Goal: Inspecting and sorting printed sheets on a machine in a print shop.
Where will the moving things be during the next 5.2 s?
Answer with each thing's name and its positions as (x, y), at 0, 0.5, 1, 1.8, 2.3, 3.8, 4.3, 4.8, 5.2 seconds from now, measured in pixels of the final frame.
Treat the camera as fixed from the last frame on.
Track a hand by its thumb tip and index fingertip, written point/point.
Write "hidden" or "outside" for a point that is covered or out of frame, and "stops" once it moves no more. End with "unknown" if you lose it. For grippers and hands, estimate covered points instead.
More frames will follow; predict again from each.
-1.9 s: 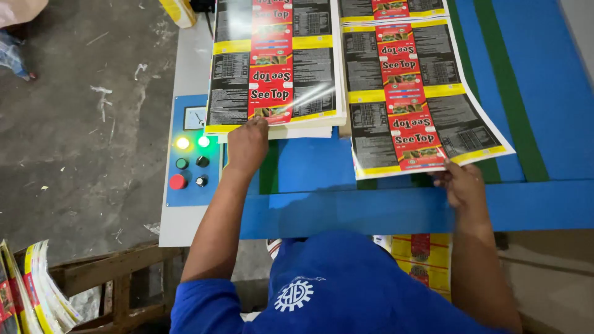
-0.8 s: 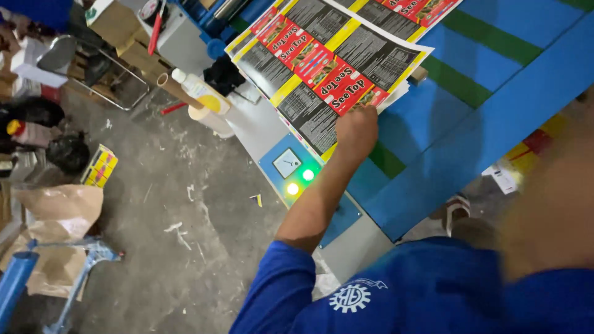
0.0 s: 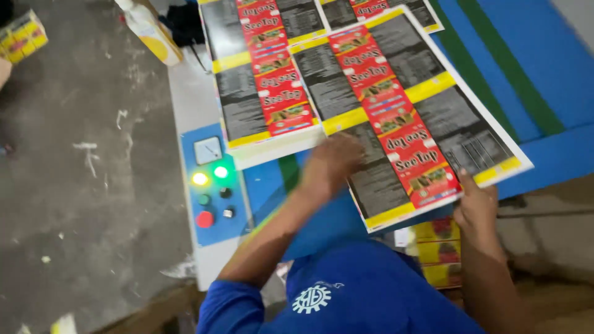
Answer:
printed See Top sheet: (390, 106) (515, 102) (565, 16) (565, 16) (565, 16) (565, 16) hidden hidden hidden
printed See Top sheet: (267, 51) (267, 51) (272, 66) (372, 73) (477, 121) outside stops
printed See Top sheet: hidden hidden hidden (292, 69) (302, 67) (497, 110) (518, 116) (539, 122) (555, 126)
printed See Top sheet: hidden hidden hidden hidden hidden (379, 28) (379, 28) (461, 78) (336, 65)
left hand: (350, 162)/(352, 149) (327, 138)/(315, 128) (312, 127)/(310, 130) (429, 162)/(429, 141) (309, 140)/(309, 128) (474, 198)/(466, 186) (502, 186)/(494, 159) (457, 144)/(452, 144) (346, 124)/(339, 128)
right hand: (460, 168)/(461, 170) (505, 155)/(504, 155) (483, 131)/(473, 130) (442, 135)/(437, 128) (543, 185)/(543, 174) (482, 180)/(475, 176) unknown

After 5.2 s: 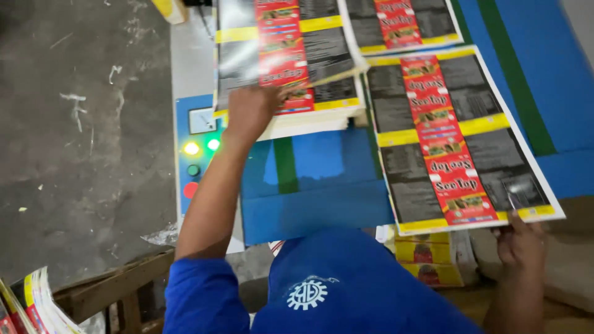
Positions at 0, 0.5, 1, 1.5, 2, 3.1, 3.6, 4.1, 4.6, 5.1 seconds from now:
printed See Top sheet: (440, 132) (395, 107) (352, 65) (352, 65) (352, 65) (352, 65) hidden hidden hidden hidden
printed See Top sheet: (280, 37) (252, 37) (244, 29) (283, 102) (395, 116) (357, 103) (421, 31) stops
printed See Top sheet: hidden hidden (194, 21) (194, 21) (194, 21) (223, 43) (362, 84) (435, 142) (481, 148) (470, 132)
printed See Top sheet: hidden hidden hidden hidden hidden hidden hidden hidden (403, 92) (333, 58)
left hand: (280, 99)/(273, 102) (252, 120)/(249, 112) (240, 109)/(244, 103) (329, 170)/(327, 154) (269, 115)/(263, 104) (256, 116)/(249, 116) (400, 164)/(405, 161) (452, 242)/(450, 239) (436, 187)/(432, 182) (350, 161)/(336, 114)
right hand: (510, 212)/(515, 204) (467, 179)/(466, 176) (463, 172)/(462, 164) (401, 165)/(397, 159) (491, 209)/(491, 204) (469, 171)/(467, 165) (483, 233)/(478, 222) (502, 213)/(486, 206) (539, 240)/(538, 228) (517, 229)/(516, 226)

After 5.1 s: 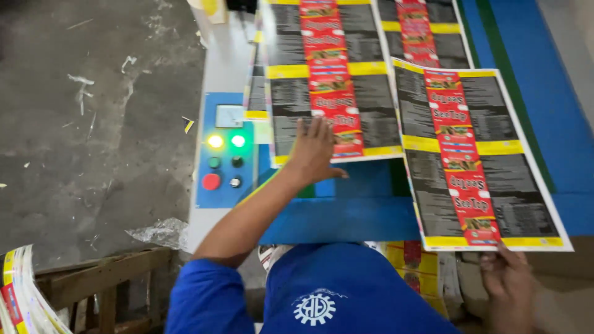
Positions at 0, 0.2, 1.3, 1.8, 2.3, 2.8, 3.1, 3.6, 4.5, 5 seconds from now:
printed See Top sheet: (458, 147) (447, 138) (387, 91) (371, 16) stops
printed See Top sheet: (329, 70) (291, 59) (249, 82) (304, 92) (376, 106) (401, 141) (400, 133) (389, 102) (371, 2) (371, 2)
printed See Top sheet: hidden hidden (199, 43) (199, 43) (199, 43) (237, 54) (260, 62) (271, 84) (239, 107) (369, 111)
printed See Top sheet: hidden hidden hidden hidden hidden hidden hidden hidden (212, 68) (247, 48)
left hand: (342, 169)/(329, 123) (289, 144)/(289, 140) (239, 155)/(239, 145) (315, 189)/(320, 172) (275, 140)/(262, 114) (254, 121)/(254, 118) (256, 125)/(252, 130) (262, 146)/(261, 141) (331, 196)/(333, 177) (279, 144)/(274, 122)
right hand: (502, 244)/(501, 241) (488, 231)/(488, 231) (420, 153)/(418, 149) (371, 179)/(365, 170) (441, 194)/(440, 189) (468, 221)/(470, 215) (464, 214)/(466, 207) (447, 171)/(444, 166) (379, 173)/(375, 167) (469, 206)/(472, 198)

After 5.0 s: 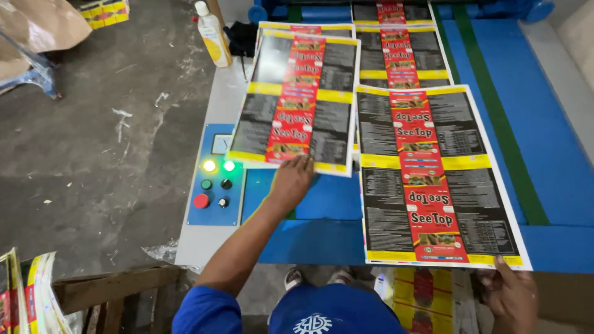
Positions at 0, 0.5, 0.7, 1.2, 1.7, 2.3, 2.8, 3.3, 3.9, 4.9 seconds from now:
printed See Top sheet: (422, 162) (455, 184) (464, 189) (480, 186) (495, 91) (495, 91) (495, 91) (495, 91) (495, 91) hidden
printed See Top sheet: (299, 93) (308, 94) (316, 106) (335, 132) (362, 152) (405, 155) (444, 168) (449, 167) (446, 145) (499, 92)
printed See Top sheet: hidden hidden hidden hidden (351, 94) (351, 94) (351, 94) (356, 86) (371, 106) (410, 154)
left hand: (312, 180)/(309, 159) (310, 162)/(309, 155) (310, 159)/(308, 158) (322, 179)/(319, 177) (352, 212)/(356, 201) (333, 176)/(331, 158) (318, 160)/(305, 152) (316, 148)/(311, 153) (331, 167)/(330, 166) (328, 171)/(321, 149)
right hand: (496, 258)/(499, 250) (516, 265)/(515, 261) (510, 264)/(509, 260) (482, 219)/(478, 216) (445, 226)/(441, 214) (456, 224)/(455, 219) (491, 251)/(491, 244) (492, 251)/(491, 247) (475, 213)/(469, 208) (466, 233)/(465, 227)

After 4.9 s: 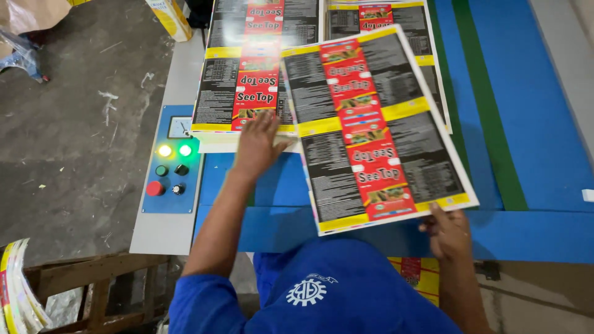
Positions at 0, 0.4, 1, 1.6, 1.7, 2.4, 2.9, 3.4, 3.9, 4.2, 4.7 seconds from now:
printed See Top sheet: (361, 119) (397, 140) (406, 138) (392, 114) (391, 107) (392, 27) (392, 27) (392, 27) (392, 27) (392, 27) hidden
printed See Top sheet: (260, 52) (260, 52) (280, 65) (278, 72) (279, 71) (332, 112) (397, 132) (403, 139) (401, 132) (395, 112) (390, 37)
printed See Top sheet: hidden hidden hidden hidden hidden (257, 45) (257, 45) (274, 29) (303, 51) (304, 57) (333, 75)
left hand: (289, 142)/(280, 118) (273, 136)/(268, 122) (285, 139)/(283, 141) (294, 141)/(291, 139) (293, 140)/(291, 138) (343, 178)/(341, 166) (285, 137)/(272, 116) (274, 106)/(272, 108) (293, 138)/(291, 138) (297, 136)/(294, 135) (350, 187)/(350, 180)
right hand: (433, 203)/(433, 198) (462, 226)/(462, 220) (461, 230)/(460, 224) (443, 187)/(436, 185) (443, 181)/(437, 177) (399, 191)/(394, 189) (455, 221)/(452, 215) (459, 228)/(456, 223) (449, 222)/(445, 219) (441, 191)/(435, 191) (397, 197)/(392, 186)

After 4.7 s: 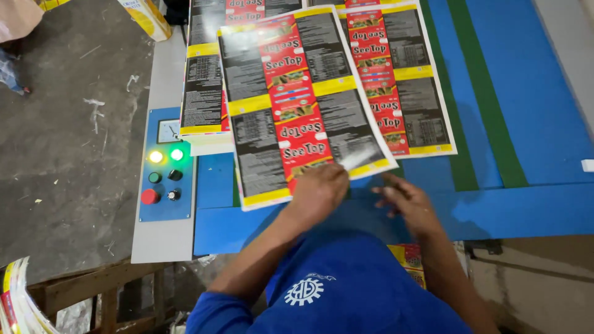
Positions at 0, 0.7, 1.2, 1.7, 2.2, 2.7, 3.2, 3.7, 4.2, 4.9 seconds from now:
printed See Top sheet: (292, 96) (381, 120) (395, 133) (396, 133) (386, 111) (353, 10) stops
printed See Top sheet: (212, 54) (212, 54) (212, 54) (252, 54) (250, 56) (242, 49) (321, 103) (391, 126) (398, 127) (378, 101)
printed See Top sheet: hidden hidden hidden hidden hidden hidden (219, 56) (242, 53) (249, 50) (253, 68)
left hand: (344, 185)/(344, 178) (278, 138)/(264, 115) (270, 137)/(262, 126) (251, 101)/(242, 106) (266, 139)/(257, 131) (282, 131)/(284, 127) (307, 150)/(303, 143) (266, 132)/(258, 122) (275, 131)/(273, 133) (280, 132)/(276, 135)
right hand: (394, 189)/(389, 178) (456, 201)/(453, 196) (465, 215)/(462, 212) (462, 215)/(459, 213) (445, 177)/(438, 177) (414, 188)/(412, 177) (397, 181)/(393, 179) (464, 208)/(462, 204) (465, 210)/(462, 207) (439, 170)/(432, 168)

